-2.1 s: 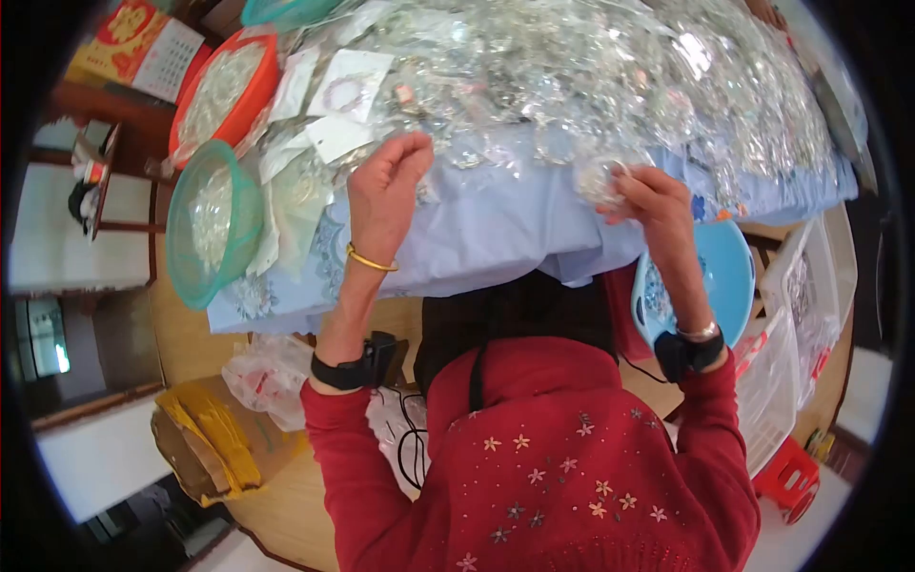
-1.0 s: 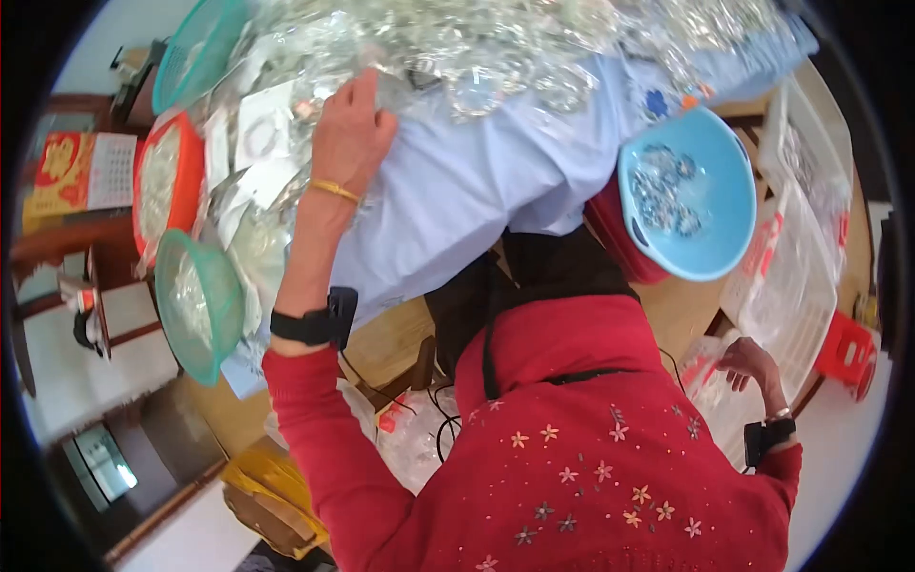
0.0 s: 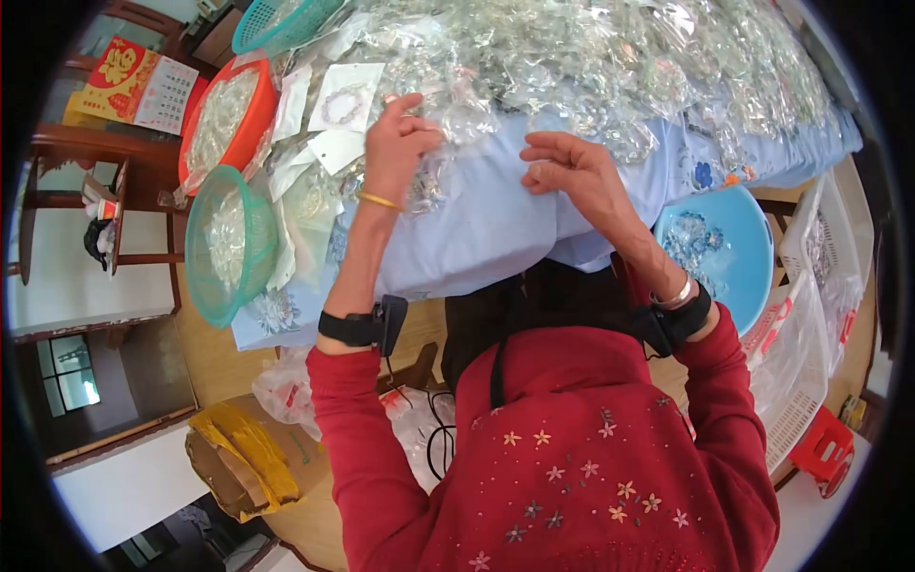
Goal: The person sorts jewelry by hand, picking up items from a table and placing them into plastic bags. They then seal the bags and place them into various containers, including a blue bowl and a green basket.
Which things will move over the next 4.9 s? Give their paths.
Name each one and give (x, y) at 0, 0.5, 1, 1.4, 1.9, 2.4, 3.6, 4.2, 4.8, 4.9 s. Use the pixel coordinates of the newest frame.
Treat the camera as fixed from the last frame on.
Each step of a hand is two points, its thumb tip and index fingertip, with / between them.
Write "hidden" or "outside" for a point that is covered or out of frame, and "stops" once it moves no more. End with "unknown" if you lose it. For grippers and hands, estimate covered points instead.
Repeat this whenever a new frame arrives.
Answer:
clear bag with silver bangle: (460, 120) (454, 157) (450, 152) (468, 147) (488, 130) (492, 141) (207, 266) (200, 273) hidden hidden
left hand: (431, 133)/(424, 102) (352, 115)/(339, 85) (361, 130)/(347, 110) (433, 149)/(441, 146) (460, 137)/(464, 139) (468, 154)/(471, 148) (190, 289)/(190, 281) (182, 286)/(168, 277) (221, 274)/(218, 264) (254, 258)/(252, 247)
right hand: (538, 166)/(528, 141) (493, 154)/(491, 114) (471, 154)/(474, 138) (491, 141)/(486, 140) (513, 137)/(510, 122) (526, 130)/(515, 125) (345, 170)/(344, 169) (230, 216)/(258, 177) (313, 223)/(283, 197) (338, 171)/(313, 160)

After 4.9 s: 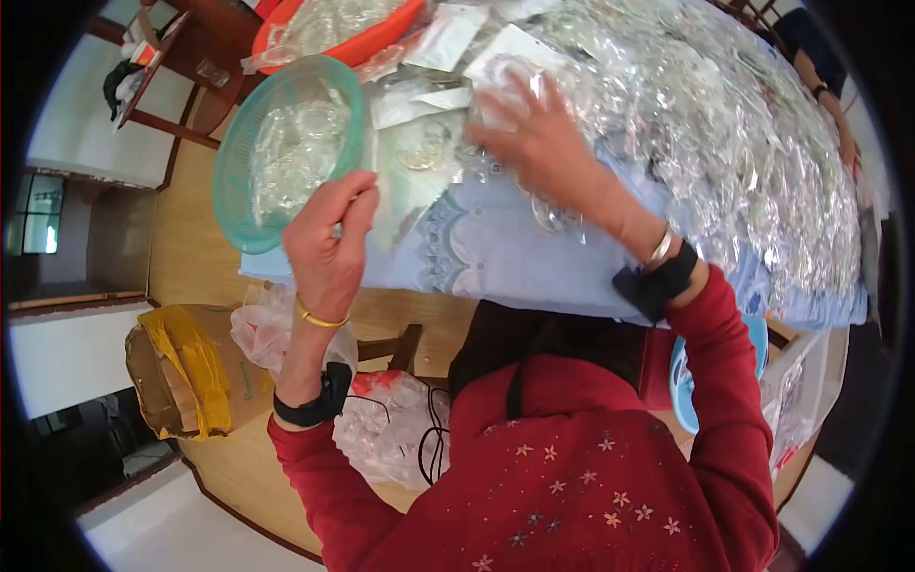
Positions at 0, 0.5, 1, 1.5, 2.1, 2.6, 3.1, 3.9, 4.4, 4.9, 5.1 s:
white packet with dark jewelry: (507, 110) (583, 91) (640, 68) (751, 108) stops
bagged bangle with hang tab: (558, 212) (558, 212) (558, 212) (558, 212) (561, 216) (527, 177) (546, 180) hidden hidden hidden hidden
bagged black bead bracelet: hidden hidden hidden hidden hidden hidden hidden (747, 172) (772, 183) stops
left hand: (365, 197)/(366, 180) (471, 140)/(470, 128) (524, 134)/(520, 114) (524, 128)/(519, 100) (548, 207)/(552, 179) (500, 164)/(501, 144) (502, 138)/(499, 116) (580, 148)/(584, 138) (580, 146)/(586, 139) (580, 141)/(586, 137) (581, 137)/(586, 134)
right hand: (495, 144)/(477, 116) (622, 95)/(616, 78) (667, 81)/(667, 66) (682, 125)/(684, 104) (611, 256)/(610, 229) (634, 248)/(634, 224) (674, 149)/(672, 122) (749, 142)/(755, 119) (656, 162)/(654, 143) (650, 141)/(666, 109) (621, 153)/(635, 112)

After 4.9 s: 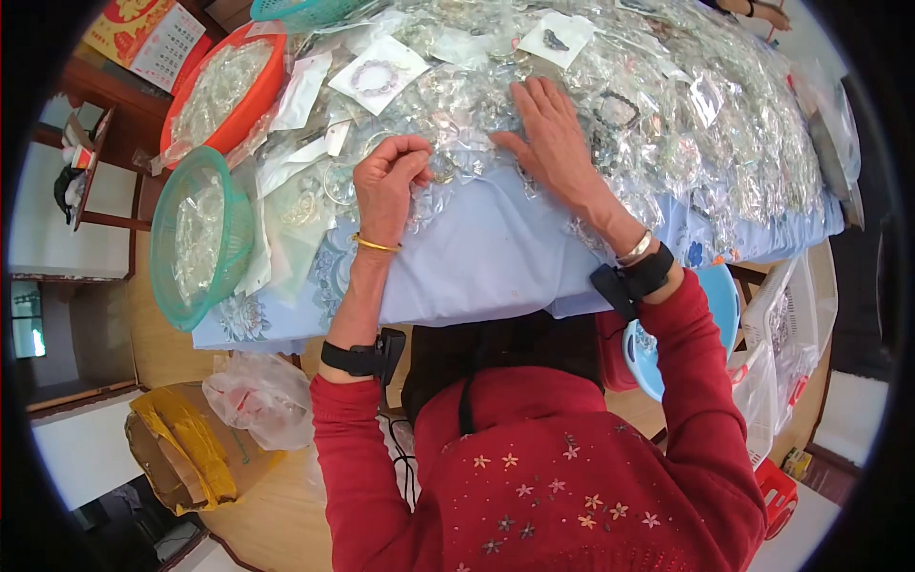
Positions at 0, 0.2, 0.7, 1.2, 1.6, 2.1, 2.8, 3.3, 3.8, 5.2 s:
left hand: (421, 154)/(427, 147) (419, 150)/(426, 144) (423, 153)/(414, 132) (444, 166)/(433, 140) stops
right hand: (504, 125)/(512, 85) (475, 149)/(477, 101) (466, 162)/(452, 132) (532, 76)/(515, 52) (585, 29)/(590, 27) (637, 19)/(634, 25) (678, 33)/(674, 35) (629, 75)/(636, 48) (577, 95)/(569, 53) (688, 54)/(690, 52)

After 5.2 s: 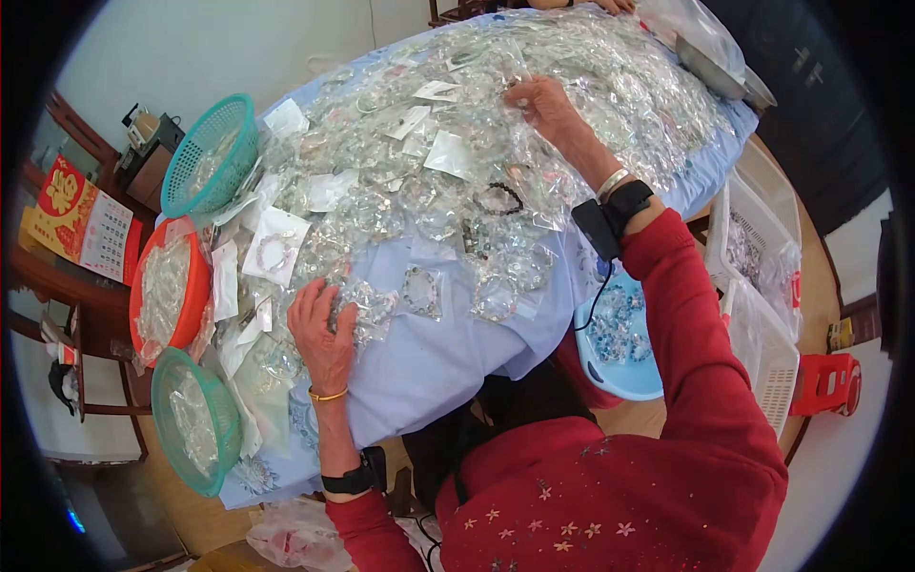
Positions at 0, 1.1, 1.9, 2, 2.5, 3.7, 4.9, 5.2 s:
clear bag with shiny bracelet: (515, 103) (331, 310) (288, 316) hidden hidden hidden hidden hidden
white packet with purple bracelet: (274, 247) (274, 247) (274, 247) (274, 247) (272, 248) (267, 165) (320, 163) (320, 163)
bagged blue bead bracelet: hidden hidden hidden hidden hidden hidden (296, 216) (321, 208)
left hand: (350, 310)/(333, 292) (311, 333)/(315, 325) (248, 329)/(252, 324) (223, 325)/(228, 321) (267, 282)/(250, 273) (247, 201)/(250, 200) (286, 193)/(284, 199) (296, 190)/(301, 189)
right hand: (508, 91)/(510, 87) (348, 275)/(338, 279) (316, 275)/(313, 282) (321, 274)/(318, 282) (329, 277)/(324, 280) (371, 212)/(365, 213) (367, 216)/(361, 216) (354, 216)/(347, 213)

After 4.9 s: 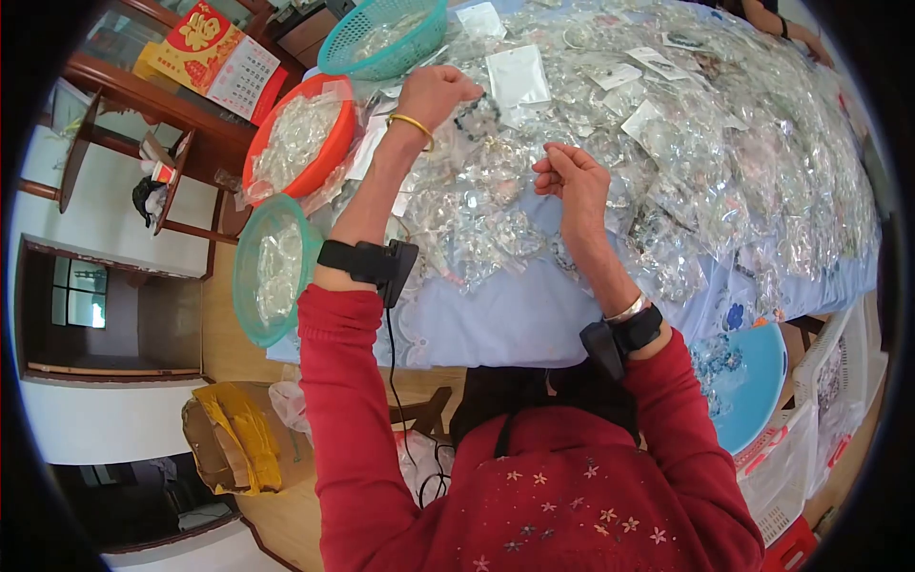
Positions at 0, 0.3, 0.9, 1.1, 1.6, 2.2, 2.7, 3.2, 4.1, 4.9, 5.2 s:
white packet with purple bracelet: (518, 77) (518, 77) (518, 77) (518, 77) (518, 77) (561, 77) (598, 103) stops
bagged blue bead bracelet: (478, 117) (511, 121) (565, 117) (581, 117) (619, 117) hidden hidden hidden hidden hidden hidden
small empty clear bag: hidden hidden (460, 95) (465, 95) (567, 141) (573, 139) (554, 155) (546, 165) (549, 151) (541, 159) (542, 156)
empty white zip pouch: hidden hidden hidden hidden hidden hidden (416, 91) (433, 121) (471, 214) (491, 192) (481, 192)
left hand: (473, 90)/(469, 95) (490, 93)/(494, 93) (419, 84)/(421, 79) (423, 85)/(425, 80) (512, 89)/(498, 86) (531, 90)/(521, 82) (400, 92)/(385, 80) (386, 93)/(391, 89) (452, 149)/(437, 111) (466, 141)/(455, 106) (455, 140)/(451, 115)
right hand: (554, 150)/(545, 146) (544, 145)/(535, 138) (593, 121)/(577, 113) (579, 125)/(562, 119) (580, 135)/(568, 126) (562, 142)/(562, 130) (562, 142)/(562, 141) (557, 143)/(549, 145) (573, 132)/(560, 132) (557, 138)/(541, 139) (547, 149)/(538, 144)

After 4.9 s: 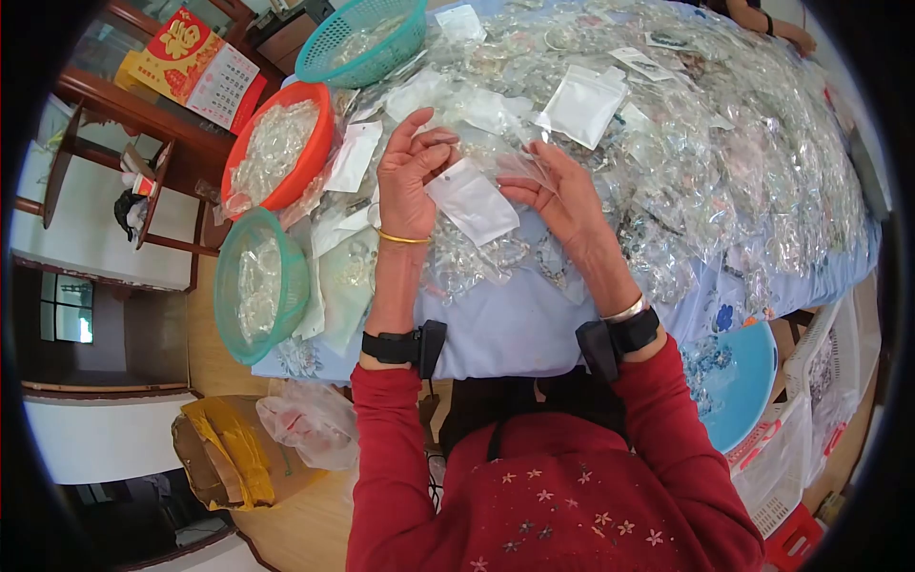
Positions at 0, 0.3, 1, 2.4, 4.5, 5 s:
small empty clear bag: (523, 166) (524, 162) (520, 159) (527, 177) (583, 154) (563, 155)
empty white zip pouch: (472, 202) (462, 202) (459, 209) (473, 232) hidden (459, 169)
left hand: (445, 150)/(433, 113) (434, 149)/(429, 123) (430, 148)/(449, 150) (479, 172)/(485, 171) unknown
right hand: (540, 144)/(523, 145) (529, 156)/(520, 150) (508, 177)/(507, 165) (528, 151)/(517, 147) (606, 131)/(593, 122) (567, 140)/(564, 126)

